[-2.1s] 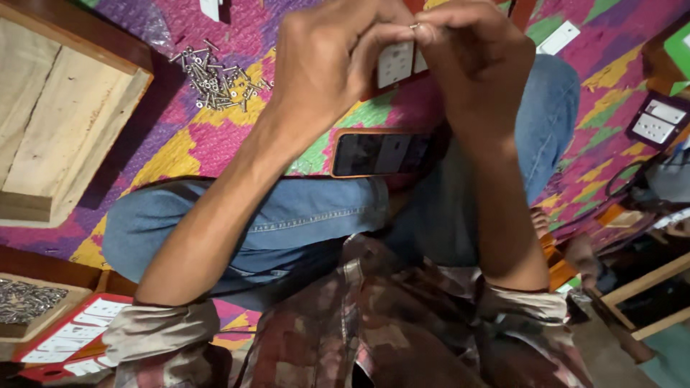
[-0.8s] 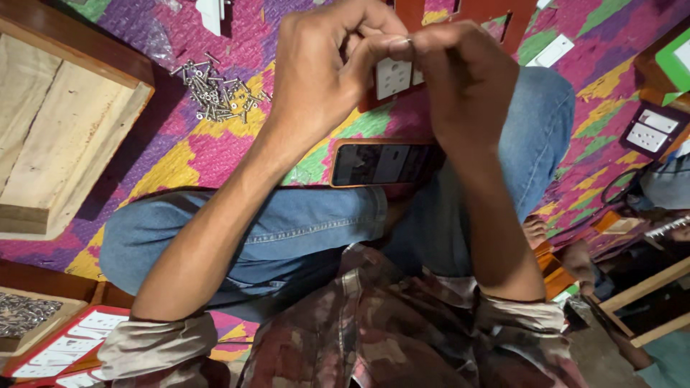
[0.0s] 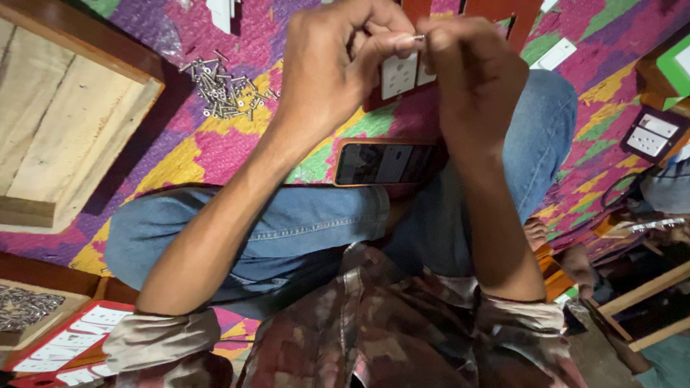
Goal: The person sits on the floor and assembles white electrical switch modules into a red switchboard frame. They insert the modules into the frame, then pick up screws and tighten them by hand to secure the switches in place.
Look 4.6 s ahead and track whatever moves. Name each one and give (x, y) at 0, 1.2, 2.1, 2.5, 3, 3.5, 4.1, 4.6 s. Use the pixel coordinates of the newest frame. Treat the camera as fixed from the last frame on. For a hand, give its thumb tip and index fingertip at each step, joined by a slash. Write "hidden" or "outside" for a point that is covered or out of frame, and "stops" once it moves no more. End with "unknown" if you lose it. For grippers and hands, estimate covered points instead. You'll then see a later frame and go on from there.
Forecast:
left hand: (399, 30)/(400, 33) (389, 50)/(384, 32) (322, 22)/(320, 47) outside outside outside outside outside
right hand: (430, 39)/(428, 38) (409, 54)/(416, 53) (245, 130)/(246, 97) (239, 128)/(227, 119) (221, 136)/(217, 128) (216, 140)/(201, 133) (199, 148)/(191, 140) outside

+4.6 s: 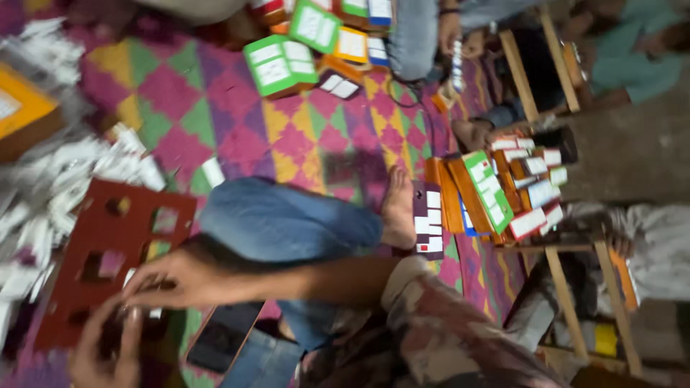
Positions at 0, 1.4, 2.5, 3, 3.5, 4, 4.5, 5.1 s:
left hand: (130, 307)/(123, 293) (151, 290)/(151, 281) (146, 289)/(149, 282) (144, 289)/(146, 282) (142, 290)/(144, 289) (134, 307)/(158, 297) outside outside
right hand: (129, 311)/(123, 303) (166, 267)/(166, 265) (161, 270)/(151, 269) (158, 276)/(148, 269) (161, 277)/(154, 272) (166, 282)/(162, 278) outside outside

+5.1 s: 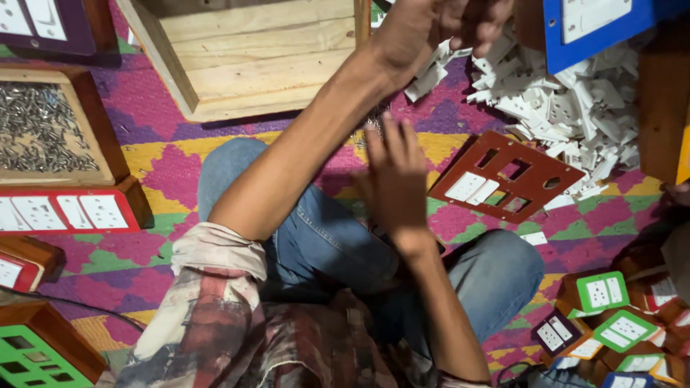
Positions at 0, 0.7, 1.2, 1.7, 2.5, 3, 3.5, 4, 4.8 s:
left hand: (465, 12)/(454, 16) outside/(446, 19) outside/(430, 33) (475, 19)/(469, 44) (445, 174)/(415, 169) (444, 167)/(418, 162) (445, 222)/(452, 209) (299, 283)/(329, 266) outside/(356, 351)
right hand: (357, 173)/(374, 132) (359, 231)/(383, 179) (373, 221)/(397, 171) (410, 204)/(410, 165) (534, 365)/(547, 334) outside outside outside (410, 298)/(420, 287)

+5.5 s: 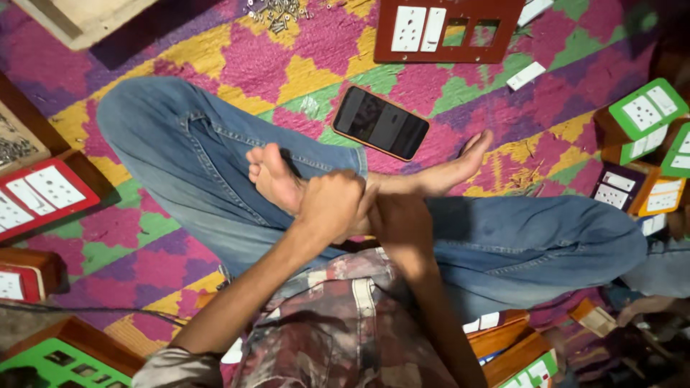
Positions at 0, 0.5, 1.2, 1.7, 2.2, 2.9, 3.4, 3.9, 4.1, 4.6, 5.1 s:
red switchboard frame with white modules: (447, 22) (447, 22) (447, 22) (453, 16) (456, 8) (429, 24) (422, 19) outside (440, 13) (456, 3) (447, 8)
left hand: (377, 189)/(353, 193) (373, 192)/(350, 167) (388, 171)/(366, 159) (363, 34)/(348, 37) (376, 47)/outside (355, 80)/(349, 46) (355, 87)/(333, 55) (384, 99)/outside (364, 93)/(342, 39) (337, 90)/(325, 38) (339, 98)/(322, 47)
right hand: (370, 200)/(378, 203) (393, 180)/(414, 109) (414, 156)/(406, 107) (478, 48)/(538, 21) (508, 29)/(531, 15) (532, 65)/(488, 45) (527, 93)/(499, 70) (558, 97)/(526, 72) (530, 102)/(505, 76) (463, 22)/outside outside

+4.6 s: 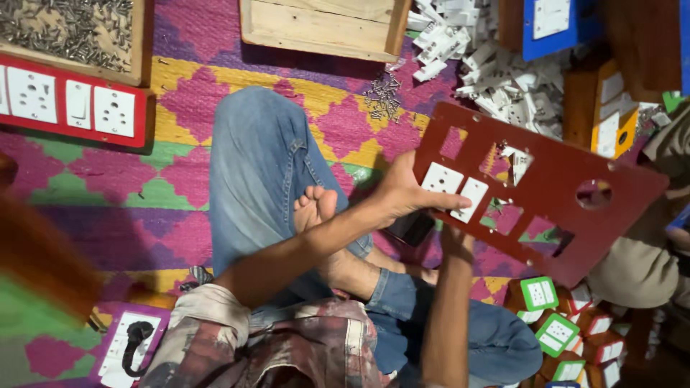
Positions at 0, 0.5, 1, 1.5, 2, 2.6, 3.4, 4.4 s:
red switchboard frame with white modules: (530, 194) (525, 192) (508, 189) (490, 186) (492, 183) (494, 177) (500, 179) (516, 215)
left hand: (461, 203)/(460, 168) (459, 208)/(453, 171) (464, 202)/(454, 169) (470, 203)/(457, 166) (466, 200)/(452, 161) (466, 197)/(442, 175) (472, 200)/(446, 177) (475, 255)/(514, 208)
right hand: (508, 198)/(493, 175) (441, 122)/(432, 112) (492, 182)/(489, 174) (500, 240)/(502, 234) (474, 199)/(480, 196) (483, 198)/(491, 199) (486, 198)/(499, 199) (590, 243)/(591, 232)

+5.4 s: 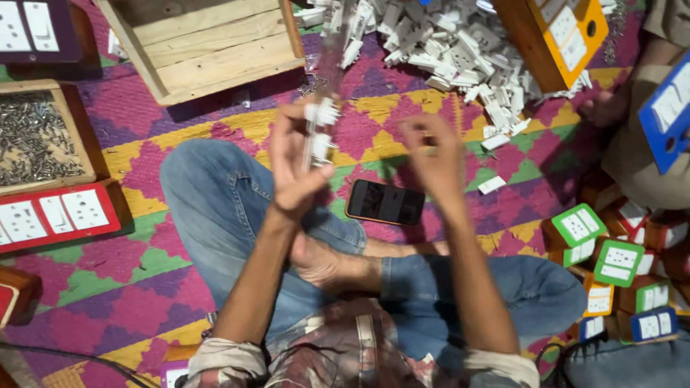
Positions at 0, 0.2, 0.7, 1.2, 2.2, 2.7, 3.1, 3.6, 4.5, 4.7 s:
red switchboard frame with white modules: (327, 81) (277, 44) (323, 56) (434, 154) (443, 156) (446, 157) (442, 150) stops
left hand: (331, 169)/(313, 108) (290, 139)/(276, 82) (325, 159)/(325, 91) (414, 228)/(420, 170) (412, 187)/(424, 186) (420, 196)/(424, 190) (413, 181)/(424, 178) (407, 176)/(427, 173) (396, 174)/(422, 173) (395, 170)/(421, 172)
right hand: (405, 126)/(405, 122) (354, 104)/(355, 95) (354, 111)/(356, 102) (446, 201)/(452, 195) (435, 192)/(440, 185) (436, 189)/(442, 188) (429, 192)/(436, 183) (423, 194)/(436, 189) (417, 194)/(432, 191) (417, 195)/(436, 182)

